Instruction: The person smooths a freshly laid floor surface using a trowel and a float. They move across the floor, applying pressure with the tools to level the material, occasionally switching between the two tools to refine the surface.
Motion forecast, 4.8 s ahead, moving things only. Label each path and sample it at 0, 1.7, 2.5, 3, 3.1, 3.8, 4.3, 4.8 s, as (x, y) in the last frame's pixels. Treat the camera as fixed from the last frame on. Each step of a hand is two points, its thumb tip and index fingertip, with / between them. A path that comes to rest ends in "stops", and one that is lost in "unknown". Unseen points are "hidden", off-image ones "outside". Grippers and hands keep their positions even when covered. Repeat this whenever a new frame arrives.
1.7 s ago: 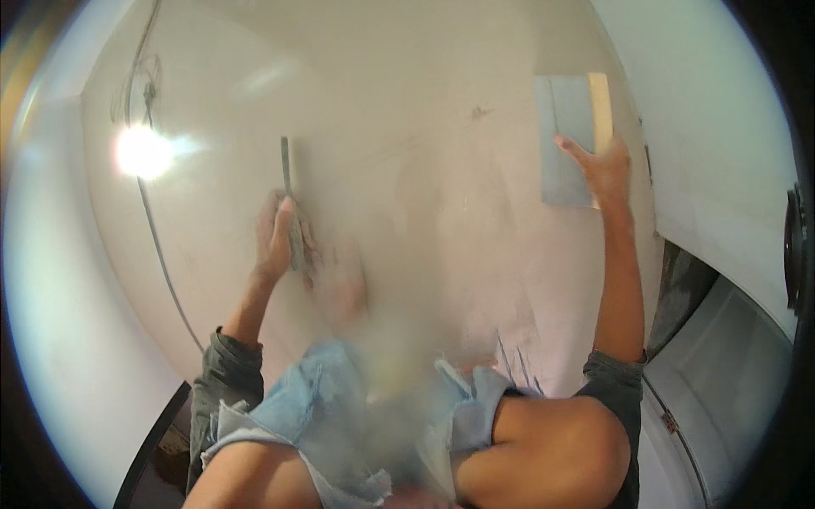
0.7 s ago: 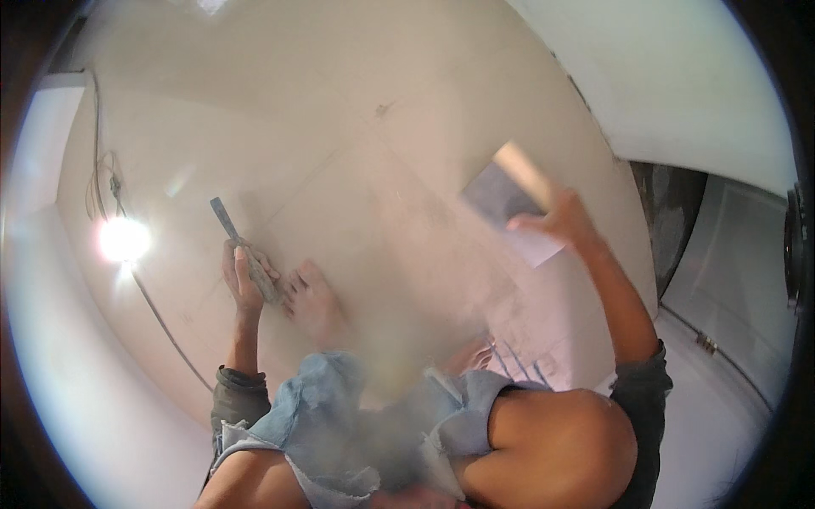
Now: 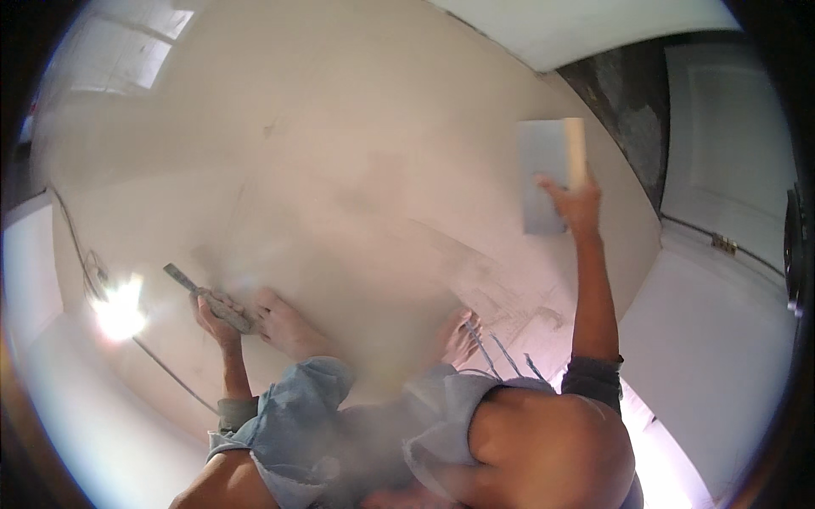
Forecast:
wide steel trowel with wooden grip: (551, 174) (489, 231) (434, 303) (575, 348) (573, 348) (554, 367) (557, 372) (560, 373)
narrow metal putty knife: (208, 296) (235, 224) (262, 220) stops
left hand: (198, 299)/(209, 296) (238, 221)/(236, 227) (421, 263)/(420, 255) (405, 236)/(419, 205) (425, 180)/(433, 139) (464, 249)/(498, 233) (479, 288)/(509, 268) (454, 323)/(486, 304)
right hand: (523, 194)/(553, 173) (469, 256)/(509, 221) (440, 312)/(452, 305) (586, 355)/(580, 348) (580, 357)/(575, 351) (565, 377)/(562, 371) (567, 377)/(563, 373) (567, 382)/(563, 380)

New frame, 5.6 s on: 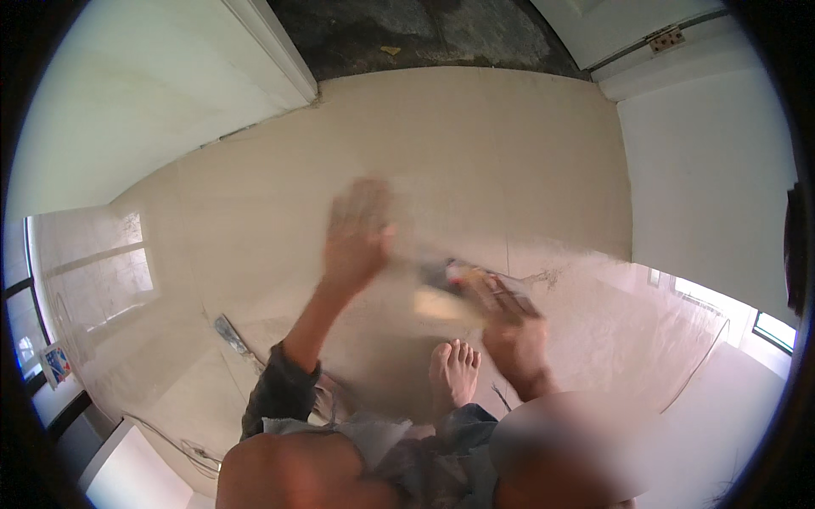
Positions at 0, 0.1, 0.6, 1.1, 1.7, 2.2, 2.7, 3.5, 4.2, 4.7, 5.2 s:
wide steel trowel with wooden grip: (461, 289) (446, 294) (434, 227) (429, 175) (423, 102) (550, 251) (558, 232) (516, 90) (622, 280) (628, 287) (622, 305)
left hand: (391, 229)/(386, 185) (319, 235)/(306, 198) (274, 244)/(254, 214) (272, 244)/(255, 215) (272, 244)/(256, 214) (406, 239)/(425, 197) (439, 128)/(451, 93) (422, 122)/(424, 76) (521, 136)/(543, 111) (576, 137)/(583, 104) (583, 180)/(592, 146)
right hand: (492, 318)/(479, 279) (447, 312)/(427, 283) (437, 224)/(423, 198) (436, 176)/(416, 148) (425, 134)/(415, 108) (550, 256)/(544, 230) (555, 221)/(548, 194) (515, 96)/(511, 72) (619, 285)/(633, 258) (617, 291)/(632, 264) (609, 309)/(626, 284)

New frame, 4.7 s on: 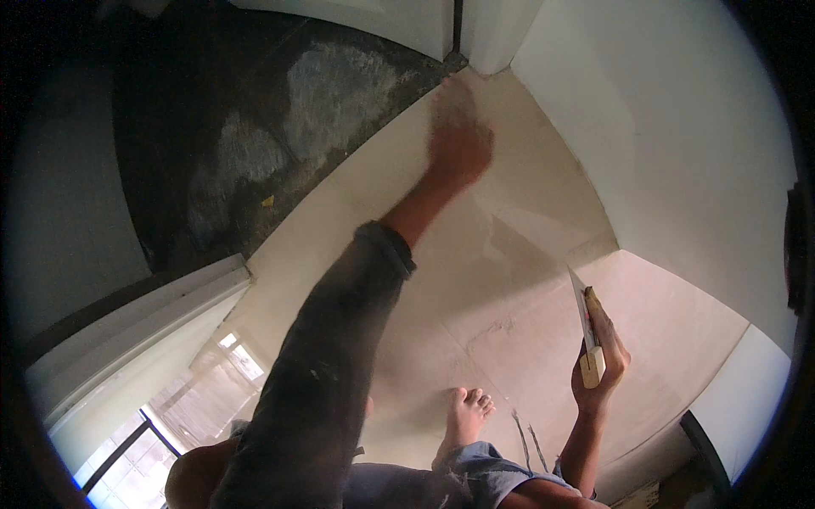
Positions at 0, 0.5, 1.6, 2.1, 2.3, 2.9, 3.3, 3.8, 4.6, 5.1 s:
wide steel trowel with wooden grip: (586, 331) (584, 349) (602, 292) (516, 256) (553, 237) (511, 267) (502, 282) (500, 183) (458, 154) (418, 357)
left hand: (499, 136)/(485, 92) (527, 187)/(519, 141) (518, 276)/(529, 228) (445, 337)/(465, 312) (341, 217)/(316, 186) (351, 207)/(316, 177) (354, 204)/(320, 172) (366, 208)/(339, 176) (364, 209)/(335, 176) (339, 217)/(315, 181)
right hand: (573, 337)/(590, 300) (568, 355)/(589, 322) (598, 316)/(614, 295) (526, 268)/(553, 221) (538, 258)/(564, 223) (512, 278)/(542, 249) (490, 299)/(520, 269) (489, 192)/(526, 150) (429, 168)/(465, 126) (436, 373)/(409, 356)

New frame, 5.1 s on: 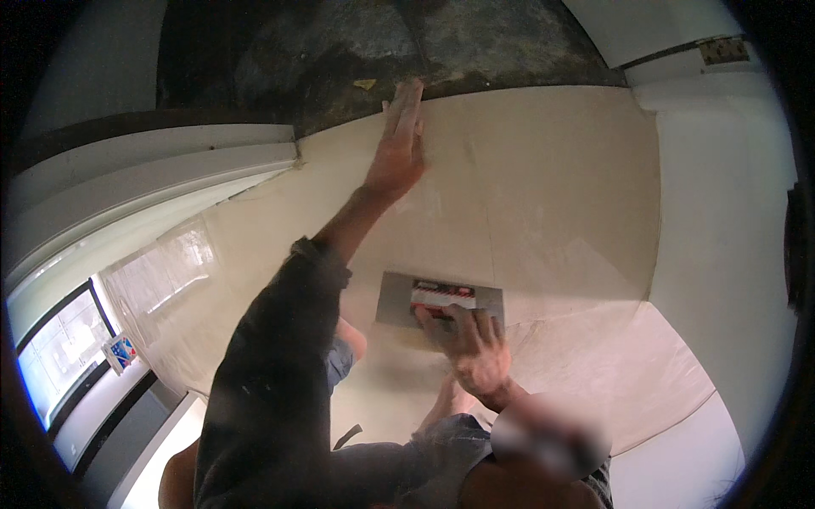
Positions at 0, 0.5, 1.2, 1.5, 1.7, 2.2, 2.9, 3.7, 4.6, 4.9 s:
wide steel trowel with wooden grip: (439, 309) (434, 285) (418, 198) (413, 164) (413, 192) (470, 202) (604, 206) (554, 118) (592, 125) (548, 116)
left hand: (417, 132)/(415, 84) (366, 174)/(371, 130) (326, 162)/(337, 123) (322, 213)/(312, 163) (325, 225)/(311, 188) (441, 270)/(459, 237) (494, 124)/(498, 83) (437, 180)/(437, 136) (434, 182)/(436, 137) (430, 182)/(429, 135)
right hand: (450, 332)/(432, 305) (434, 304)/(420, 273) (422, 219)/(406, 187) (419, 189)/(402, 157) (414, 196)/(402, 166) (489, 222)/(491, 180) (606, 241)/(618, 199) (566, 133)/(571, 98) (600, 159)/(606, 128) (551, 153)/(561, 125)

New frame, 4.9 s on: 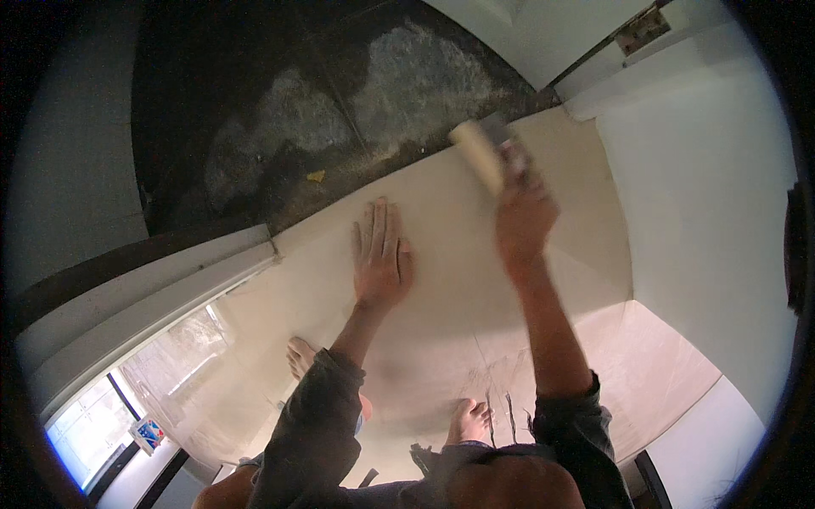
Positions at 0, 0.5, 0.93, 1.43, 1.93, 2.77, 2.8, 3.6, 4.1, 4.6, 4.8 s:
wide steel trowel with wooden grip: (494, 158) (472, 185) (467, 169) (499, 255) (488, 348) (547, 444) (554, 441) (580, 373) (522, 345) (632, 336) (512, 353)
left hand: (400, 250)/(388, 208) (384, 252)/(367, 210) (378, 245)/(364, 205) (402, 228)/(384, 196) (485, 222)/(490, 187) (447, 363)/(467, 377) (456, 348)/(478, 359) (477, 264)/(507, 252) (482, 267)/(511, 256) (492, 268)/(520, 257) (494, 268)/(522, 257)
right hand: (505, 193)/(509, 163) (458, 201)/(460, 164) (455, 191)/(460, 157) (501, 261)/(515, 234) (492, 354)/(502, 325) (549, 441)/(552, 448) (552, 432)/(559, 441) (571, 377)/(588, 375) (556, 354)/(586, 341) (612, 327)/(624, 323) (537, 360)/(558, 344)

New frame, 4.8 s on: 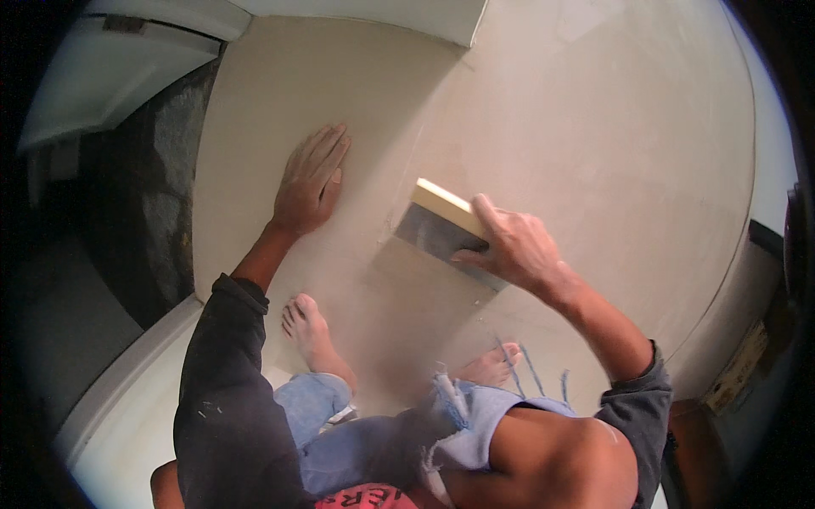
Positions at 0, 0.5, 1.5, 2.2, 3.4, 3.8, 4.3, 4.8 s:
wide steel trowel with wooden grip: (451, 230) (608, 202) (444, 257) (428, 249) (429, 251) (648, 314) (520, 390) (556, 445)
left hand: (336, 170)/(345, 136) (317, 165)/(329, 132) (330, 169)/(336, 135) (340, 163)/(347, 129) (330, 158)/(340, 126) (323, 142)/(330, 111) (511, 216)/(534, 188) (573, 313)/(580, 299)
right hand: (490, 214)/(503, 176) (576, 219)/(603, 197) (472, 250)/(487, 220) (442, 264)/(463, 226) (449, 276)/(463, 242) (631, 303)/(648, 304) (512, 395)/(533, 395) (553, 357)/(566, 356)

